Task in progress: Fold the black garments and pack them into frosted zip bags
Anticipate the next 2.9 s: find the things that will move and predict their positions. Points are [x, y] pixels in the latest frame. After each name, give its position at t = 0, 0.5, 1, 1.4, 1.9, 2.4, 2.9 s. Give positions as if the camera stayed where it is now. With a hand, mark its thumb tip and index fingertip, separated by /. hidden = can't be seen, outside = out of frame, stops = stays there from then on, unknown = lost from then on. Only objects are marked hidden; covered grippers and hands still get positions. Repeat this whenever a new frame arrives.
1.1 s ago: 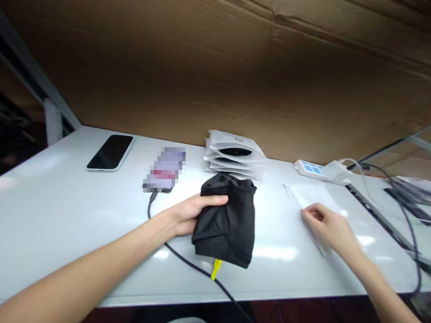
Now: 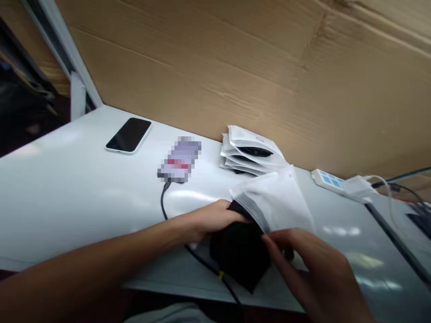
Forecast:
black garment: [241, 249] [241, 255] [241, 249] [245, 256] [243, 230] [235, 210] [238, 215]
frosted zip bag: [279, 205] [269, 205] [280, 203] [301, 216] [278, 197] [283, 205] [285, 212]
left hand: [254, 224]/[257, 222] [255, 231]/[256, 228] [263, 227]/[267, 221] [266, 231]/[275, 227] [256, 199]/[257, 195] [249, 189]/[245, 190] [262, 207]/[262, 209]
right hand: [270, 241]/[268, 248] [278, 234]/[280, 243] [265, 237]/[273, 252] [269, 243]/[279, 266] [293, 249]/[286, 266] [274, 246]/[267, 269] [264, 251]/[253, 268]

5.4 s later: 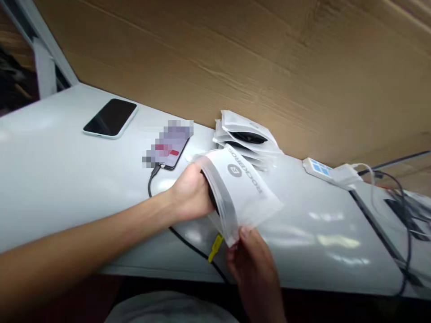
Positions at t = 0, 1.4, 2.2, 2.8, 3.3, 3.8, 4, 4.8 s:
black garment: hidden [258, 216] [248, 221] hidden hidden hidden hidden hidden
frosted zip bag: [241, 190] [260, 200] [252, 198] [248, 195] [253, 201] [263, 202] [288, 191] [288, 168]
right hand: [241, 225]/[232, 243] [287, 217]/[293, 229] [240, 219]/[248, 195] [256, 213]/[249, 192] [276, 230]/[264, 219] [281, 227]/[270, 210] [301, 215]/[292, 202] [294, 182]/[291, 173]

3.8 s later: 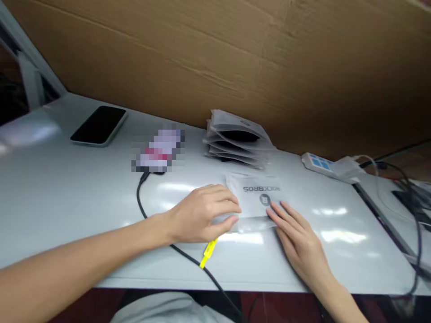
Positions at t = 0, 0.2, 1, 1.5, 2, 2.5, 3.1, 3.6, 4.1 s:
frosted zip bag: [257, 201] [285, 188] [285, 163] [288, 163] [291, 158] stops
frosted zip bag: [240, 127] [240, 127] [240, 127] [240, 127] [240, 125] [245, 132] [229, 202] [235, 205] [241, 206]
black garment: [240, 135] [240, 135] [240, 135] [240, 135] [238, 134] [229, 139] hidden hidden hidden
left hand: [236, 219]/[241, 218] [233, 214]/[233, 222] [232, 216]/[227, 224] [231, 214]/[230, 221] [230, 205]/[226, 216] [224, 163]/[221, 167] [225, 170]/[222, 171] [226, 169]/[214, 177] [214, 172]/[213, 169]
right hand: [278, 225]/[266, 209] [299, 212]/[290, 199] [291, 178]/[288, 169] [269, 164]/[272, 154] [259, 149]/[263, 136] [261, 164]/[252, 161] [254, 165]/[247, 157] [257, 176]/[248, 151] [260, 166]/[255, 165]

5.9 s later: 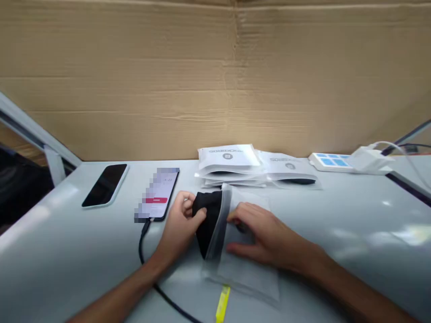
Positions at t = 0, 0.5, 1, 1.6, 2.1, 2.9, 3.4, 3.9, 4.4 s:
frosted zip bag: [242, 247] [239, 241] [277, 247] [309, 254] [309, 247] [309, 247] [309, 249] [313, 248] [323, 241]
black garment: [208, 220] [192, 207] [219, 230] [221, 232] [222, 233] stops
left hand: [207, 208]/[194, 203] [179, 192]/[166, 191] [211, 207]/[203, 201] [212, 208]/[208, 200] [212, 209]/[209, 200] [212, 209]/[211, 206] stops
right hand: [230, 243]/[232, 229] [246, 255]/[256, 250] [251, 214]/[253, 215] [257, 209]/[274, 224] [236, 234]/[229, 212] [259, 205]/[259, 209] [260, 211]/[263, 219] [264, 216]/[264, 222] [252, 212]/[249, 214]

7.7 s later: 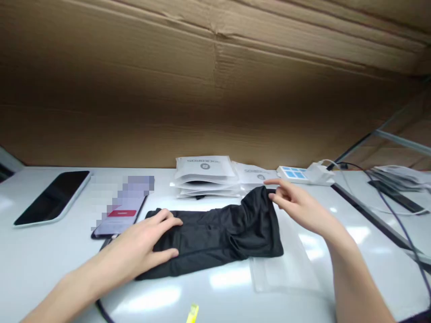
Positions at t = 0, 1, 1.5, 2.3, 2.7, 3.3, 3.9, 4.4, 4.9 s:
black garment: [212, 235] [207, 241] [201, 258] [203, 260] [202, 256] [203, 261] [206, 256] [202, 238] [210, 237]
left hand: [174, 246]/[183, 226] [170, 243]/[166, 253] [164, 247]/[159, 246] [154, 237]/[156, 242] [156, 204]/[154, 204] [158, 211]/[157, 212] [154, 312]/[166, 301] [155, 243]/[154, 245] [193, 255]/[205, 238]
right hand: [270, 192]/[262, 184] [241, 258]/[237, 257] [257, 236]/[254, 228] [262, 233]/[259, 239] [260, 205]/[259, 210] [252, 230]/[263, 231] [247, 286]/[247, 294] [237, 225]/[235, 229] [261, 210]/[258, 205]

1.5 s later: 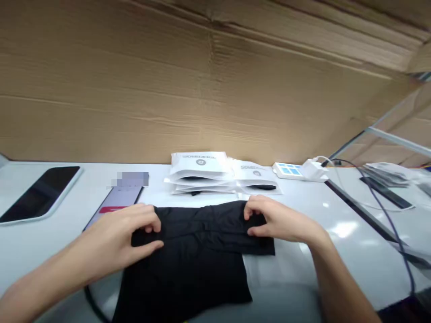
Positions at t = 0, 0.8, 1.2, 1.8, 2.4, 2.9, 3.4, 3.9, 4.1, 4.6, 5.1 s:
black garment: [195, 253] [198, 255] [196, 252] [197, 256] [201, 251] [196, 234] [205, 232] [207, 229] [207, 229] [196, 234] [195, 232]
left hand: [157, 243]/[153, 241] [148, 233]/[150, 238] [149, 200]/[148, 200] [151, 207]/[150, 208] [147, 307]/[159, 295] [148, 239]/[148, 240] [187, 250]/[200, 233] [189, 250]/[199, 235] stops
right hand: [252, 231]/[248, 223] [257, 228]/[253, 234] [255, 201]/[254, 205] [246, 225]/[257, 226] [240, 280]/[240, 287] [231, 221]/[229, 224] [256, 206]/[253, 200] [265, 207]/[262, 199] [260, 207]/[255, 193] [213, 211]/[207, 191] [230, 242]/[220, 226]

